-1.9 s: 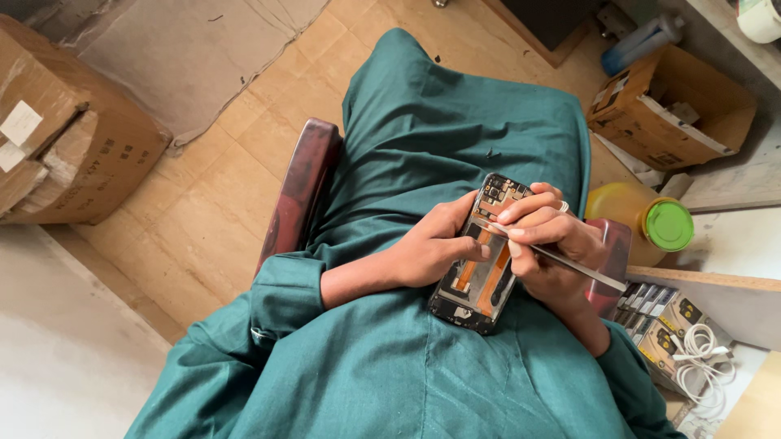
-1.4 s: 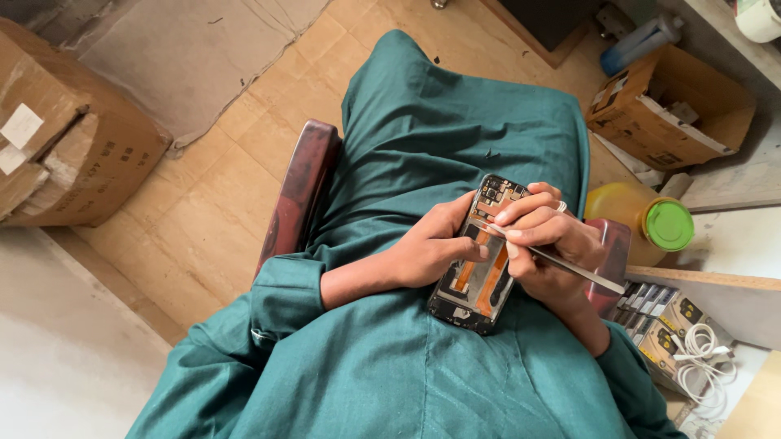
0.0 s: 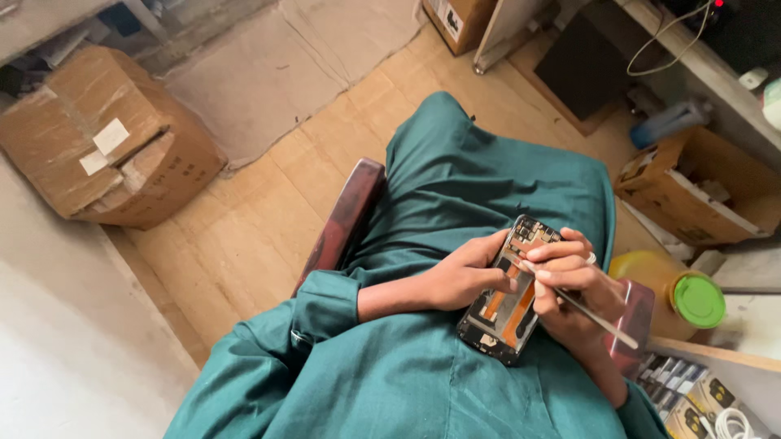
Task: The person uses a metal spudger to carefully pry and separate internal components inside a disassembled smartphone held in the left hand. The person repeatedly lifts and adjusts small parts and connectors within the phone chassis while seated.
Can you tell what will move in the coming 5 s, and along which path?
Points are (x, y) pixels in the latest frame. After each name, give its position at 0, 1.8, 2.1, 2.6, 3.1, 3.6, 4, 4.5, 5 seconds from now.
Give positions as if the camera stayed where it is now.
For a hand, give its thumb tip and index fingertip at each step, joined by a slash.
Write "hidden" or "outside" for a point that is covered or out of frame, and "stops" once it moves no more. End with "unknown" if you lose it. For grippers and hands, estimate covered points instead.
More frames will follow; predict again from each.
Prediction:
disassembled smartphone: (511, 290) (506, 280) (506, 279) (510, 280) (505, 267) (501, 259) (497, 247) (506, 247) (500, 236)
metal tweezers (prying tool): (574, 302) hidden hidden hidden (662, 323) (642, 275) (595, 265) (582, 275) (568, 275)
left hand: (511, 287)/(538, 250) (502, 276)/(531, 242) (503, 276)/(533, 241) (504, 275)/(533, 241) (501, 263)/(521, 222) (499, 249)/(515, 218) (496, 234)/(505, 204) (500, 233)/(512, 207) (493, 224)/(507, 195)
right hand: (538, 274)/(547, 277) outside/(674, 431) outside outside (698, 313)/(616, 278) (633, 274)/(617, 248) (597, 266)/(596, 245) (566, 274)/(569, 258) (555, 272)/(558, 254)

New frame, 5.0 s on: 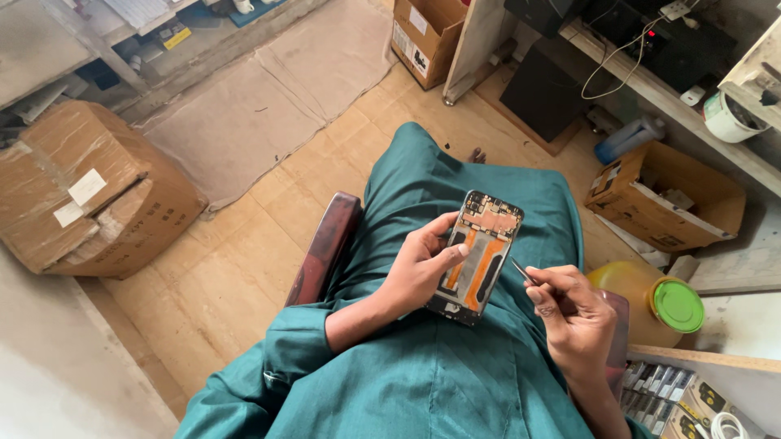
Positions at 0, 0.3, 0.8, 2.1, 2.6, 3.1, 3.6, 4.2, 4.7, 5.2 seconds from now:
disassembled smartphone: (476, 257) (480, 262) (489, 267) (487, 274) stops
metal tweezers (prying tool): (544, 290) (539, 289) (521, 275) (509, 276) (512, 274) stops
left hand: (468, 246)/(479, 217) (471, 255)/(483, 221) (477, 267)/(489, 227) (478, 271)/(491, 234) stops
right hand: (531, 288)/(533, 270) (526, 286)/(532, 273) (517, 277)/(518, 264) (511, 281)/(506, 265) (512, 277)/(512, 263) (516, 279)/(516, 266) (514, 281)/(511, 268) stops

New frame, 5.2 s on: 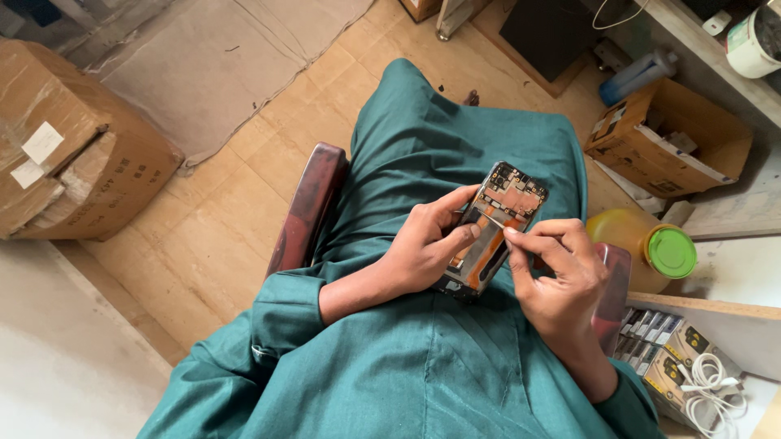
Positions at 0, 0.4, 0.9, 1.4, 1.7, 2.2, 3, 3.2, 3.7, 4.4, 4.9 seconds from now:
left hand: (480, 229)/(493, 189) (478, 230)/(492, 190) (478, 233)/(494, 195) (482, 233)/(496, 199) (488, 225)/(496, 207) (489, 223)/(500, 218) (490, 223)/(500, 214) (488, 224)/(499, 213) stops

